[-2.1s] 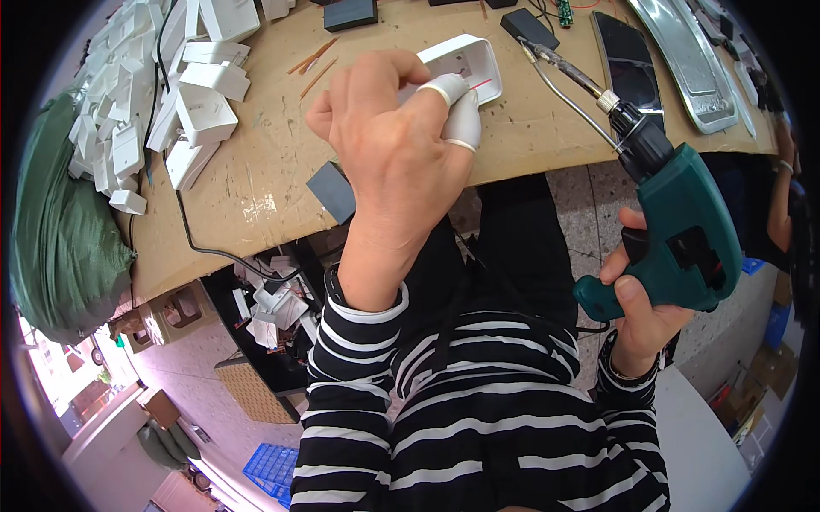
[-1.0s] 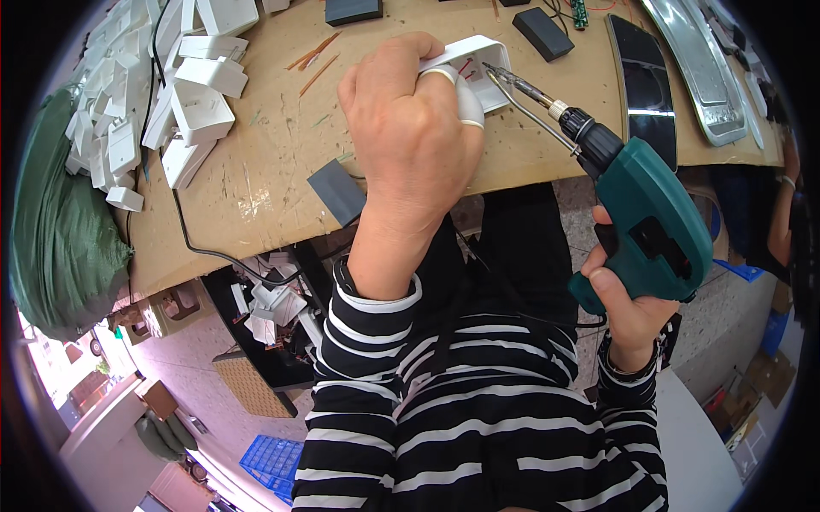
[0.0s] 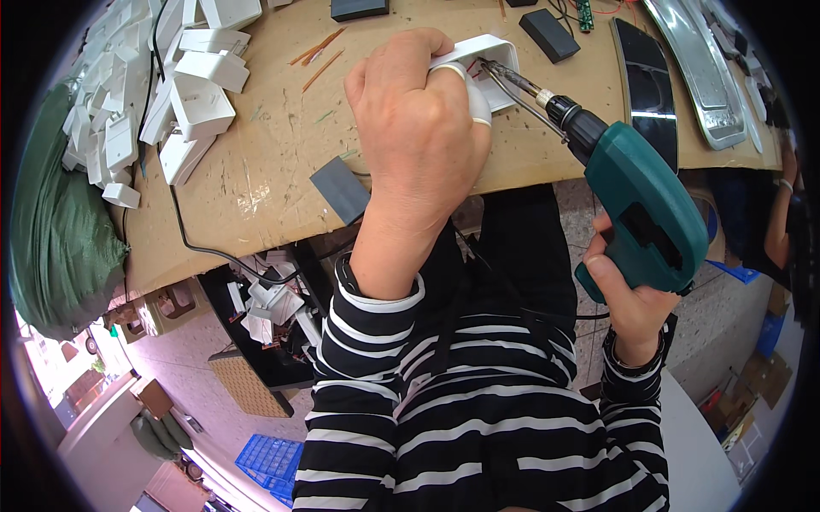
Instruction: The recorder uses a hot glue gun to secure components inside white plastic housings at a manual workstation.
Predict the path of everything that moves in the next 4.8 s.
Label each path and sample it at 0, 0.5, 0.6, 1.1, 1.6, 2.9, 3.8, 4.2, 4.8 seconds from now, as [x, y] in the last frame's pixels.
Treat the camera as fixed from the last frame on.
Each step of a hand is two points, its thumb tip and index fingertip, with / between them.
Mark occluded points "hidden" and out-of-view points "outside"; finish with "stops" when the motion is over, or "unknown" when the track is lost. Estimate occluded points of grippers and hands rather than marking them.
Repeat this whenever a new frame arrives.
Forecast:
green soldering gun: [641, 195] [639, 197] [640, 200] [647, 204] [717, 267] [707, 252] [718, 263] [729, 259] [730, 245]
white plastic housing: [477, 70] [477, 71] [477, 72] [479, 70] [307, 124] hidden hidden hidden hidden
white plastic housing: [202, 105] [202, 105] [202, 105] [202, 105] [202, 105] [296, 106] [496, 137] [484, 139] [484, 139]
wired circuit assembly with black box: [341, 189] [340, 189] [341, 189] [342, 188] [351, 256] hidden hidden hidden hidden
left hand: [457, 96]/[449, 88] [457, 96]/[449, 88] [456, 95]/[450, 88] [454, 86]/[452, 77] [292, 166]/[279, 152] [318, 175]/[309, 167] [464, 127]/[491, 89] [518, 23]/outside [381, 1]/outside
right hand: [591, 264]/[622, 198] [590, 265]/[618, 203] [589, 268]/[620, 200] [594, 268]/[635, 194] [650, 325]/[704, 242] [651, 305]/[699, 228] [664, 308]/[710, 243] [681, 299]/[719, 240] [689, 277]/[720, 228]

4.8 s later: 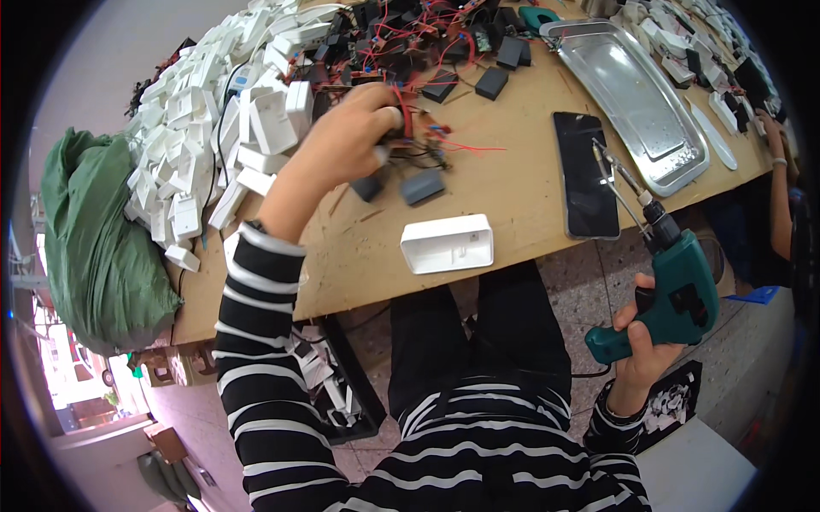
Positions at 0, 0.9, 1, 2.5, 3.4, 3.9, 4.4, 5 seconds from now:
green soldering gun: [679, 282] [608, 250] [594, 250] [460, 253] [576, 245] [569, 242] [555, 231] [567, 227]
wired circuit assembly with black box: [400, 128] [189, 237] [207, 248] [355, 274] [302, 264] [301, 267] [337, 266] [350, 270]
wired circuit assembly with black box: [416, 160] [298, 237] stops
left hand: [380, 140]/[395, 123] [193, 263]/[189, 246] [211, 272]/[205, 254] [355, 299]/[362, 274] [385, 271]/[394, 253] [390, 274]/[397, 258] [431, 284]/[434, 267] [445, 283]/[439, 277]
right hand: [637, 322]/[671, 270] [573, 327]/[589, 242] [562, 322]/[573, 239] [447, 327]/[434, 255] [551, 315]/[544, 236] [542, 309]/[544, 228] [527, 276]/[538, 212] [535, 274]/[544, 204]

